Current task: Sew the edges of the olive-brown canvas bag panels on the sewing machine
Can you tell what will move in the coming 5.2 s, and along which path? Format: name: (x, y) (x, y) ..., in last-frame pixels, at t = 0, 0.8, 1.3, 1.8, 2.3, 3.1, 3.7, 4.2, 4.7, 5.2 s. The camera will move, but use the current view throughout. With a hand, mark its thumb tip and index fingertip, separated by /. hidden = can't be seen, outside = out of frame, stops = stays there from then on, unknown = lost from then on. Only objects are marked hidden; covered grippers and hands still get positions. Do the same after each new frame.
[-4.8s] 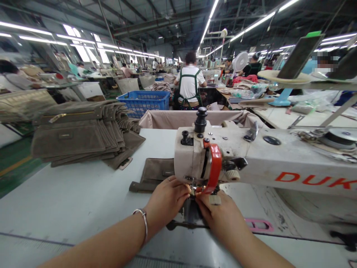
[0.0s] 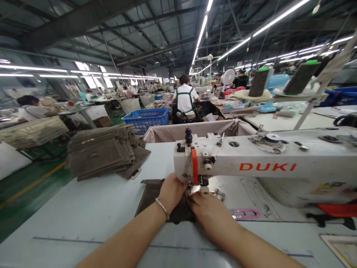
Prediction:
olive-brown canvas bag panel: (165, 201) (163, 204) (167, 202) (167, 201) (167, 198) (166, 193) stops
pink thread snips: (243, 214) (243, 214) (243, 214) (243, 214) (243, 214) (243, 214) (243, 214) (243, 214) (243, 214) (236, 209)
left hand: (187, 181)/(187, 182) (186, 201)/(194, 194) (186, 200)/(193, 195) (190, 219)/(193, 195) (181, 207)/(191, 198) (186, 211)/(197, 205) (186, 214)/(195, 215) (187, 213)/(194, 216) stops
right hand: (194, 209)/(188, 206) (194, 218)/(188, 208) (195, 216)/(188, 207) (209, 223)/(190, 211) (202, 209)/(196, 207) (198, 222)/(191, 222) (203, 222)/(195, 223) (204, 220)/(194, 219) (207, 216)/(198, 219) (219, 205)/(211, 205)

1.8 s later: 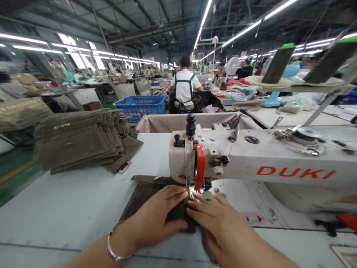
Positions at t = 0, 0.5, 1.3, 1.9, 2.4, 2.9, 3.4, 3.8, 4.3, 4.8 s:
olive-brown canvas bag panel: (159, 203) (159, 200) (158, 192) (159, 192) (159, 191) stops
pink thread snips: (251, 218) (251, 218) (251, 218) (251, 218) (251, 218) (251, 218) (241, 213) (234, 210) (196, 202) (194, 202)
left hand: (185, 224)/(190, 195) (175, 210)/(188, 201) (181, 214)/(194, 207) (181, 218)/(191, 219) (182, 217)/(190, 220) (182, 217)/(191, 219) (182, 218)/(188, 220) (181, 208)/(191, 206) (187, 220)/(189, 203) (185, 202)/(190, 203)
right hand: (208, 230)/(185, 216) (201, 214)/(194, 211) (195, 230)/(186, 228) (201, 230)/(191, 231) (202, 227)/(190, 225) (206, 223)/(195, 225) (221, 211)/(211, 209) (240, 220)/(234, 211) (201, 207)/(196, 207) (200, 207)/(193, 206)

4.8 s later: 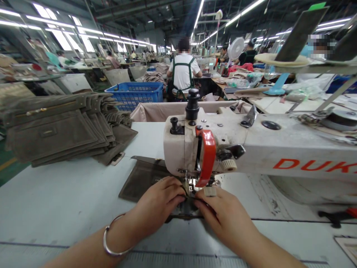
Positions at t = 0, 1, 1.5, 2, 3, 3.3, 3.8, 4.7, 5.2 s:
olive-brown canvas bag panel: (155, 183) (154, 184) (154, 182) (155, 184) (155, 169) (155, 167) (152, 172) (167, 225) (161, 239)
pink thread snips: (194, 197) (245, 203) stops
left hand: (184, 196)/(189, 197) (181, 209)/(188, 210) (180, 210)/(188, 211) (181, 215)/(188, 214) (184, 188)/(187, 190) (182, 182)/(185, 184) (181, 183)/(184, 185) (157, 212)/(155, 188) (142, 251)/(149, 235)
right hand: (200, 201)/(193, 200) (213, 216)/(207, 208) (198, 223)/(190, 219) (199, 228)/(191, 223) (198, 202)/(188, 190) (197, 202)/(187, 190) (197, 203)/(187, 191) (202, 212)/(186, 202) outside/(174, 247)

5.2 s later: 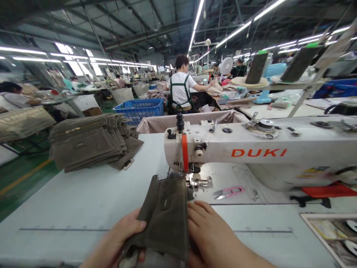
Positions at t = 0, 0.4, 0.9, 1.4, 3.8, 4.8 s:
olive-brown canvas bag panel: (165, 216) (165, 218) (166, 211) (167, 217) (167, 190) (167, 180)
left hand: (152, 219)/(156, 215) (136, 233)/(135, 214) (158, 234)/(171, 217) (176, 258)/(184, 253) (180, 217)/(187, 224) (182, 201)/(187, 205)
right hand: (183, 249)/(175, 222) (177, 243)/(180, 239) (189, 238)/(171, 225) outside (189, 221)/(183, 225) (191, 212)/(188, 214)

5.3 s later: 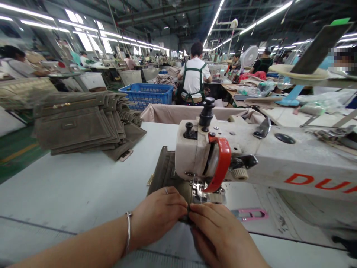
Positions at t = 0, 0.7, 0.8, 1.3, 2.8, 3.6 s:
olive-brown canvas bag panel: (169, 177) (169, 157) (169, 158) (153, 177) (157, 185) (156, 180)
left hand: (187, 213)/(192, 216) (184, 186)/(190, 188) (184, 184)/(189, 186) (183, 196)/(189, 193) (186, 204)/(194, 200) (190, 201)/(193, 201)
right hand: (199, 227)/(187, 215) (200, 207)/(191, 195) (200, 207)/(191, 196) (201, 208)/(192, 204) (206, 210)/(191, 198) (200, 207)/(194, 205)

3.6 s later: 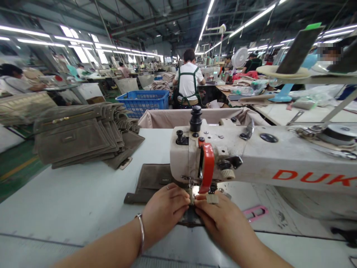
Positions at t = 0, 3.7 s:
olive-brown canvas bag panel: (68, 137) (150, 212)
left hand: (191, 204)/(193, 204) (148, 240)/(157, 208)
right hand: (200, 209)/(194, 208) (174, 237)/(174, 218)

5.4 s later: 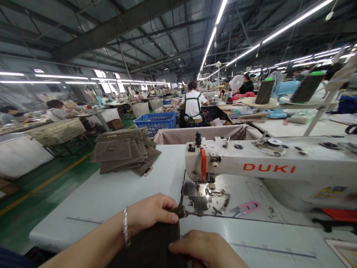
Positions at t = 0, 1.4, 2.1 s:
olive-brown canvas bag panel: (153, 242) (174, 197) (174, 196)
left hand: (181, 219)/(178, 221) (193, 198)/(201, 193) (196, 220)/(202, 197)
right hand: (184, 253)/(169, 246) (201, 213)/(195, 205) (218, 217)/(201, 208)

